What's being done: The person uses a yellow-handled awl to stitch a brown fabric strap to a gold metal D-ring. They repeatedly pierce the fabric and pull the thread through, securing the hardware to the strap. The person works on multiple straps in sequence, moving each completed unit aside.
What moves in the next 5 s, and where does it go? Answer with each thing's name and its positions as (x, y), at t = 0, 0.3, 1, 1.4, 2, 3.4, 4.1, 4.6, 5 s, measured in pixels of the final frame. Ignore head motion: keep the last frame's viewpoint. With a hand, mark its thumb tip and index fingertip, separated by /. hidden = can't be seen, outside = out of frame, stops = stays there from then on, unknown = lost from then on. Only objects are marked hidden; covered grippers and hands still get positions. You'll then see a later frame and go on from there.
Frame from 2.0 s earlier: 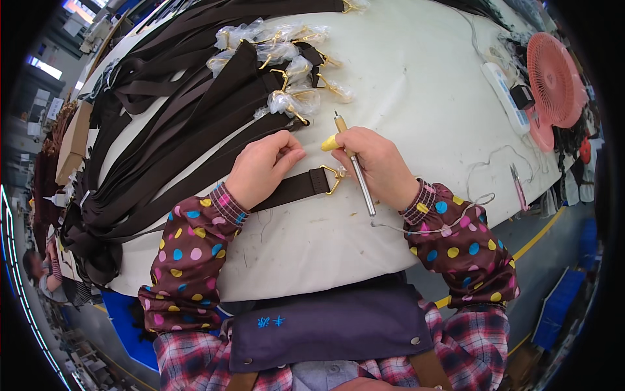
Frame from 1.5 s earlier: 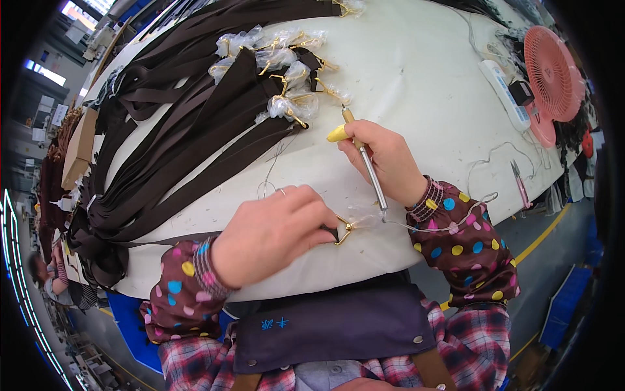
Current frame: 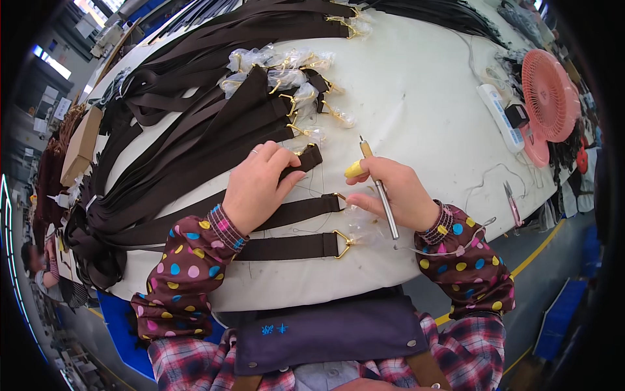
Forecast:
corded metal awl-like pen tool: (381, 191) (370, 186) (395, 173) (384, 176) (382, 179) (378, 180) stops
brown strap with gold ring: (291, 212) (311, 199) (317, 198) (318, 197) (317, 198) (315, 204) stops
brown strap with gold ring: (296, 166) (269, 175) stops
left hand: (303, 178)/(297, 165) (317, 201)/(316, 179) (326, 209)/(320, 199) (320, 202)/(318, 195) (320, 202)/(317, 195) (314, 199)/(311, 194) (318, 208)/(319, 197) (320, 203)/(317, 195) (321, 202)/(317, 194)
right hand: (350, 200)/(352, 176) (348, 193)/(351, 173) (350, 188)/(345, 176) (340, 195)/(354, 187) (341, 199)/(354, 190) (340, 198)/(351, 191) (336, 199)/(347, 191) stops

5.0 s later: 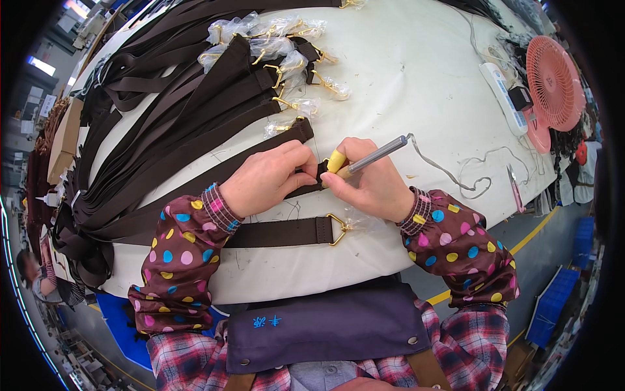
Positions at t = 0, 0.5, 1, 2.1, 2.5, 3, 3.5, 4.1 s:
corded metal awl-like pen tool: (372, 156) (375, 144) (373, 144) (369, 146) (368, 146) (368, 180) (363, 177) (401, 149)
brown strap with gold ring: (303, 188) (302, 184) (301, 185) (300, 186) (300, 186) (305, 179) (299, 180) (312, 178)
left hand: (312, 183)/(306, 174) (308, 162)/(303, 158) (309, 160)/(302, 158) (307, 167)/(300, 161) (304, 166)/(300, 159) (322, 184)/(299, 168) (294, 189)/(285, 170) (320, 177)/(310, 166)
right hand: (327, 180)/(339, 169) (328, 158)/(340, 150) (326, 158)/(339, 150) (320, 162)/(338, 153) (320, 163)/(338, 153) (342, 173)/(346, 157) (339, 174)/(339, 156) (346, 157)/(347, 153)

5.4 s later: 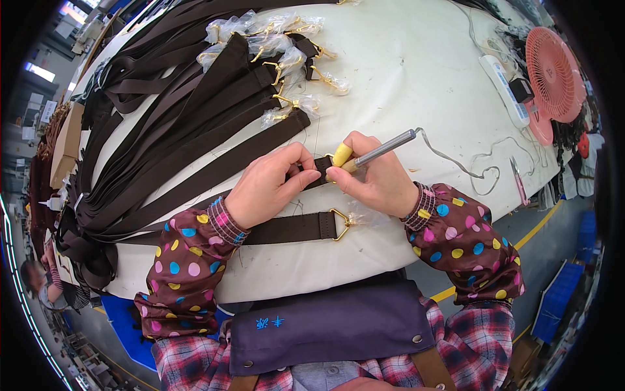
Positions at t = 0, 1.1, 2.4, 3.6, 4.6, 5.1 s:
corded metal awl-like pen tool: (377, 152) (380, 144) (376, 148) (379, 143) (367, 172) (388, 141)
brown strap with gold ring: (307, 176) (305, 183) (304, 189) (304, 187) (301, 192) (286, 231)
brown strap with gold ring: (251, 150) (251, 150) (251, 150) (251, 150) (251, 150) (280, 128)
left hand: (315, 177)/(305, 170) (317, 176)/(311, 167) (315, 166)/(308, 165) (317, 164)/(311, 164) (316, 169)/(304, 166) (285, 136)/(277, 117)
right hand: (330, 172)/(346, 164) (334, 165)/(346, 159) (329, 166)/(342, 156) (331, 159)/(345, 153) (340, 163)/(340, 150) (358, 134)/(358, 124)

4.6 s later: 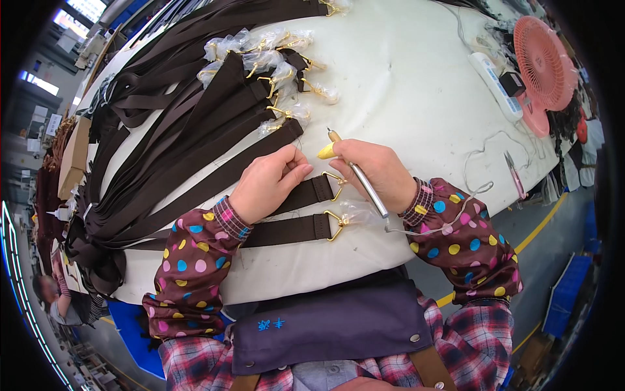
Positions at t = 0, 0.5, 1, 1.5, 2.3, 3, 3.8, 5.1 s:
corded metal awl-like pen tool: (359, 175) (378, 144) (348, 166) (352, 161) (372, 152) (369, 151) stops
brown strap with gold ring: (298, 196) (287, 232) stops
brown strap with gold ring: (244, 159) (278, 136) (284, 198) (300, 175) (302, 179) (301, 180) (296, 182) (296, 183)
left hand: (311, 175)/(301, 172) (282, 145)/(273, 127) (301, 193)/(306, 180) (301, 181)/(296, 162) (304, 178)/(299, 173) (303, 175)/(297, 172) (290, 177)/(294, 159) (300, 169)/(294, 163)
right hand: (334, 168)/(333, 156) (348, 140)/(348, 130) (321, 181)/(322, 160) (331, 172)/(333, 150) (324, 171)/(330, 161) (324, 173)/(340, 162) (325, 171)/(337, 164) (323, 165)/(334, 156)

